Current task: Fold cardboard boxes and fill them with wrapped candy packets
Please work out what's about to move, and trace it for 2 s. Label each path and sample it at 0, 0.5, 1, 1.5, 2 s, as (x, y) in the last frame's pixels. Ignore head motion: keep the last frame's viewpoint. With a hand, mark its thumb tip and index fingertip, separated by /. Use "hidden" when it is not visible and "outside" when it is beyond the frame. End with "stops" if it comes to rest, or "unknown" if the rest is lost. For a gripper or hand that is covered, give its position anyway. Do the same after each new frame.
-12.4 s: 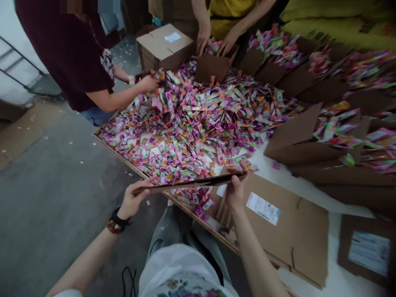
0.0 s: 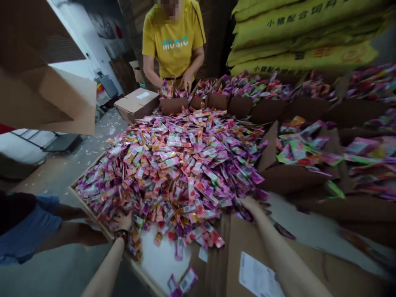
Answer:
pile of wrapped candy packets: hidden hidden (152, 166) (150, 160) (167, 166)

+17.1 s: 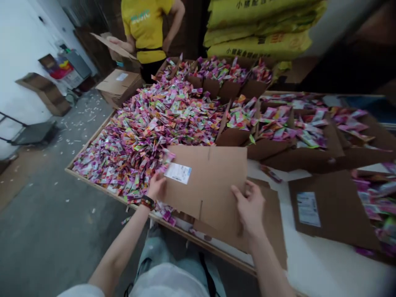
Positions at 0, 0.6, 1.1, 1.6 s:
brown cardboard box: (204, 183) (87, 178) (61, 185) (99, 186)
left hand: (166, 177)/(163, 174) (105, 180)/(113, 176) (84, 178)/(93, 170) (91, 181)/(98, 180)
right hand: (233, 185)/(243, 181) (158, 174)/(174, 175) (130, 201)/(154, 187) (138, 194)/(163, 180)

